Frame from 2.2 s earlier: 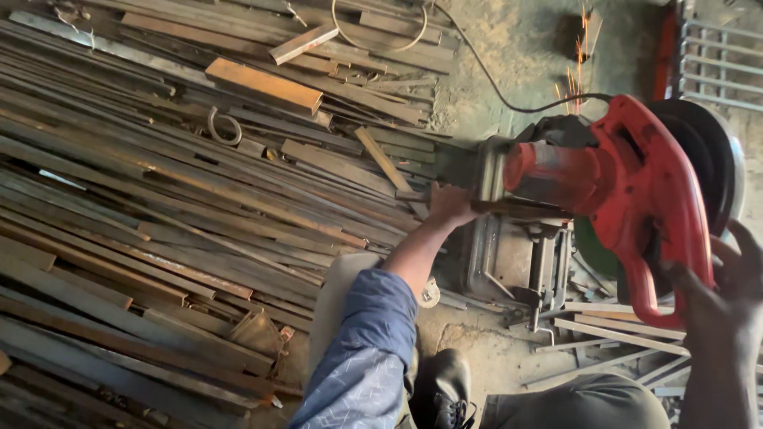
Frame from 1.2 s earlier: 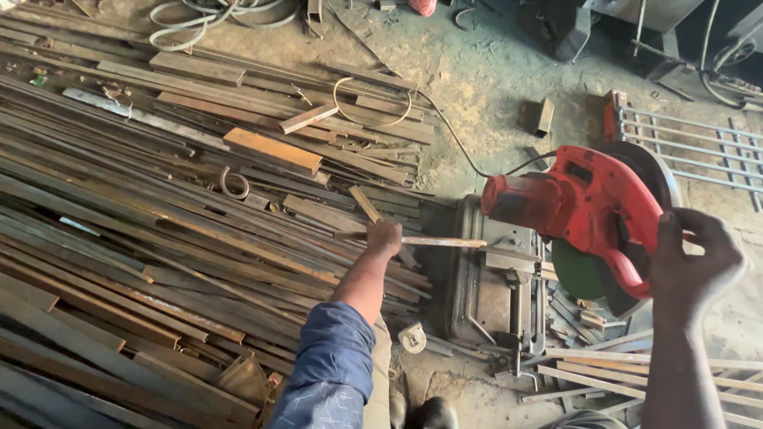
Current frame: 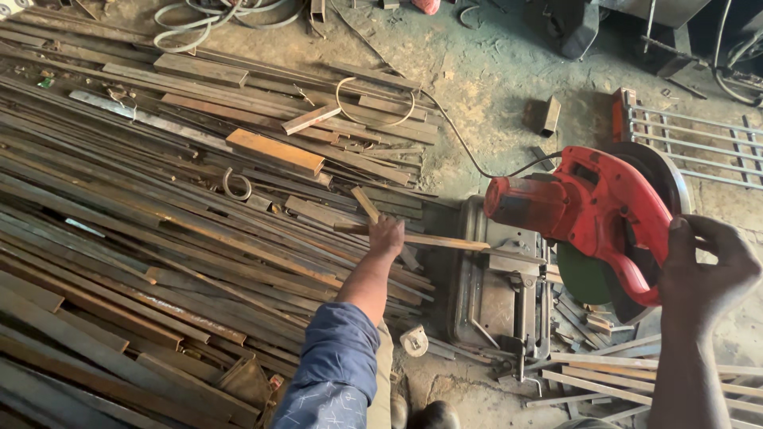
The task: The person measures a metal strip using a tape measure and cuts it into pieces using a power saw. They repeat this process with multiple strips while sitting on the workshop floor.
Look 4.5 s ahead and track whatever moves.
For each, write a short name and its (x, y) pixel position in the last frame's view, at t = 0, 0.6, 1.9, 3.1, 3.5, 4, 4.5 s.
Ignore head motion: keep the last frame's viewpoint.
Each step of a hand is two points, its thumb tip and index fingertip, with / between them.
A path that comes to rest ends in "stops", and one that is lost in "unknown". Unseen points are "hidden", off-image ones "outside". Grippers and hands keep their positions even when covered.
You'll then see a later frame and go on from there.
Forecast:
red chop saw head: (596, 214) (597, 211) (591, 209) (595, 195) stops
short rusty metal strip: (414, 237) (415, 237) (415, 226) (412, 219) stops
left hand: (400, 229)/(400, 229) (401, 226)/(400, 228) (441, 249)/(438, 235) (431, 308)/(431, 295) (433, 310)/(433, 296) (437, 308)/(435, 296) (435, 300)/(436, 284)
right hand: (680, 228)/(685, 223) (680, 224)/(682, 221) (679, 224)/(676, 222) (438, 378)/(434, 357) (440, 381)/(436, 360) (446, 380)/(443, 358) (446, 371)/(447, 356)

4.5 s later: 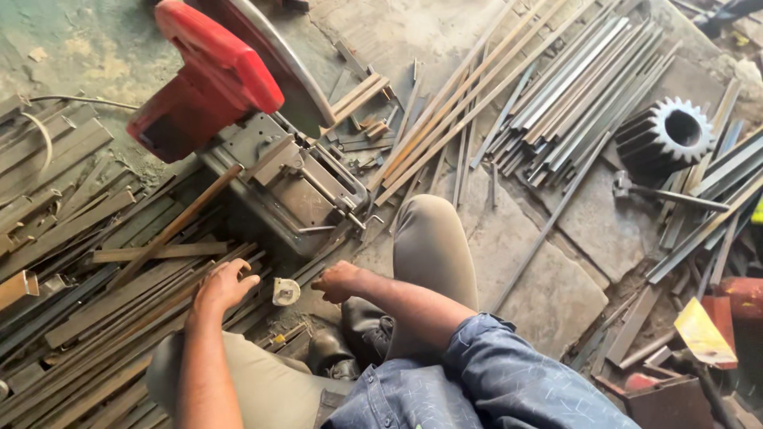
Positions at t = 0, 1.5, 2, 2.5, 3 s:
left hand: (257, 278)/(245, 267) (269, 286)/(258, 277) (273, 294)/(266, 288) (304, 258)/(295, 256) (211, 261)/(198, 249)
right hand: (326, 300)/(317, 289) (306, 277)/(293, 259) (306, 264)/(303, 260) (281, 264)/(285, 261) (232, 309)/(243, 308)

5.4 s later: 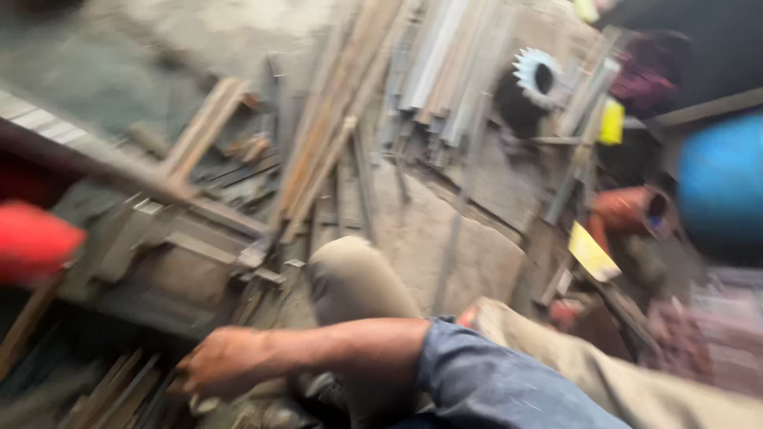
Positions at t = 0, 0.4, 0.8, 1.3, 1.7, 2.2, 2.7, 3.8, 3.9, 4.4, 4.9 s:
small round tape measure: (227, 371) (227, 371) (227, 371) (227, 371) (227, 371) (227, 371) (227, 371) (217, 360) (216, 360) (164, 328) (116, 358)
left hand: (134, 409)/(113, 409) outside (157, 339)/(149, 340) (198, 325)/(179, 318) (112, 367)/(81, 371) (94, 368)/(88, 379) (143, 340)/(116, 352) (237, 368)/(209, 348) (226, 366)/(197, 348) (164, 328)/(169, 319) (141, 345)/(135, 335)
right hand: (204, 389)/(179, 386) (248, 357)/(233, 343) (245, 371)/(217, 372) (229, 394)/(201, 389) (220, 389)/(190, 383) (225, 390)/(198, 383) (232, 383)/(201, 379) (222, 379)/(196, 372) (203, 358)/(187, 344) (180, 319)/(173, 310) (255, 197)/(259, 202)

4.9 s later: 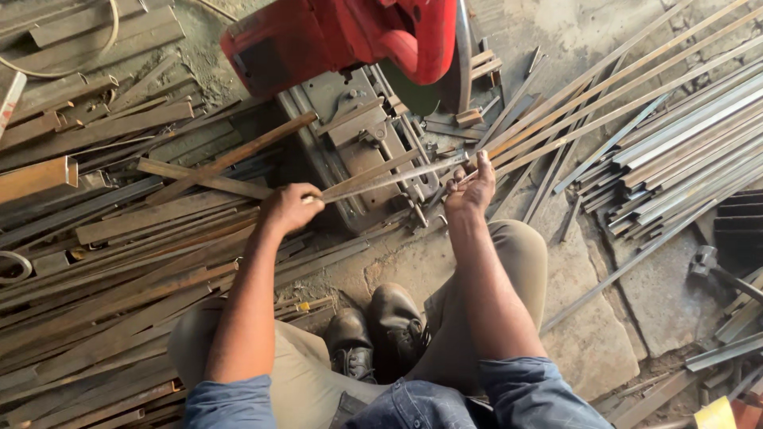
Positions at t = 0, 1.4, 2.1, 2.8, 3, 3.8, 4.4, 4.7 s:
long flat metal strip: (215, 234) (174, 268) (169, 271) (169, 266) (176, 267) (227, 239) (189, 226) (196, 219)
small round tape measure: (298, 203) (238, 226) (233, 232) (234, 226) (251, 226) (310, 249) stops
small white chalk piece: hidden (308, 226) (296, 226) (348, 219) hidden hidden hidden hidden
left hand: (324, 205)/(321, 196) (277, 227)/(263, 222) (264, 227)/(261, 224) (273, 223)/(265, 217) (297, 228)/(285, 216) (235, 241)/(215, 240) (250, 201)/(243, 199) (234, 204)/(224, 215)
right hand: (479, 153)/(475, 159) (307, 229)/(304, 217) (296, 226)/(293, 222) (356, 217)/(356, 218) (376, 210)/(376, 206) (383, 172)/(374, 175) (609, 62)/(629, 24) unknown

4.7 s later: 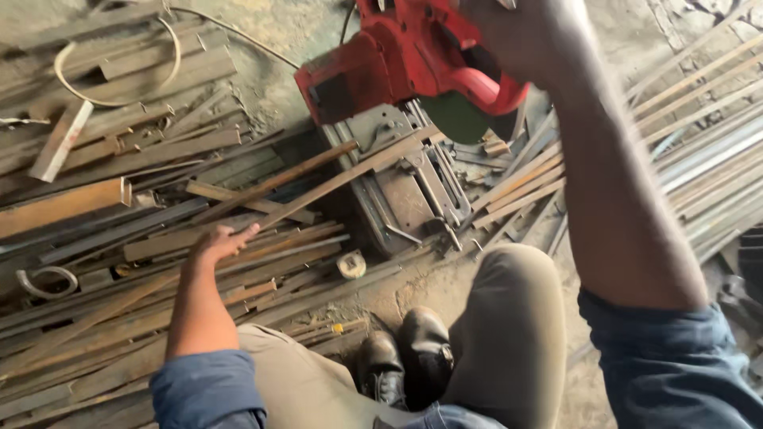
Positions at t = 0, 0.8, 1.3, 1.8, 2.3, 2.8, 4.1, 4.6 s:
red chop saw head: (393, 109) (412, 103) (408, 104) (410, 106) (411, 106) (411, 109) hidden (430, 73)
long flat metal strip: (227, 241) (221, 237) (220, 237) (219, 235) (216, 232) (217, 230) (232, 241) (273, 249)
left hand: (259, 227)/(247, 238) (266, 219)/(240, 219) (266, 219)/(244, 221) (267, 218)/(241, 216) (265, 213)/(239, 214) (262, 208)/(240, 216) (284, 228)/(259, 229) (360, 215)/(338, 206)

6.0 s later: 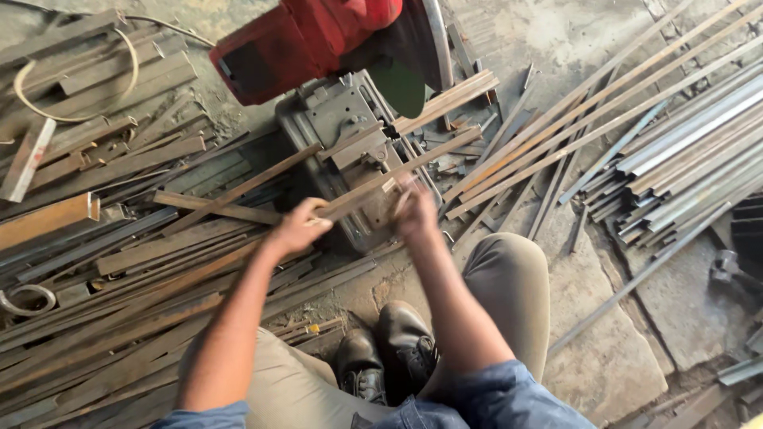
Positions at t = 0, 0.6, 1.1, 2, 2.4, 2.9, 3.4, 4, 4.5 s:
long flat metal strip: (250, 248) (261, 232) (254, 233) (251, 252) (252, 251) (252, 253) (234, 268) (238, 261) (237, 232)
small round tape measure: (308, 222) (312, 207) (309, 206) (302, 220) (304, 220) (306, 221) (316, 223) (312, 271) (312, 271)
small white chalk piece: hidden (413, 204) (387, 207) (371, 202) (366, 200) (368, 200) hidden hidden hidden
left hand: (330, 224)/(324, 206) (327, 195)/(322, 196) (327, 197)/(319, 197) (320, 217)/(309, 214) (320, 217)/(308, 214) (320, 218)/(308, 214) (341, 220)/(320, 203) (281, 238)/(263, 234) (274, 216)/(258, 233)
right hand: (411, 182)/(409, 183) (406, 207)/(414, 194) (383, 219)/(385, 201) (371, 207)/(368, 202) (370, 203)/(366, 199) (372, 199)/(368, 200) (376, 228)/(375, 230) (402, 83)/(386, 83) outside

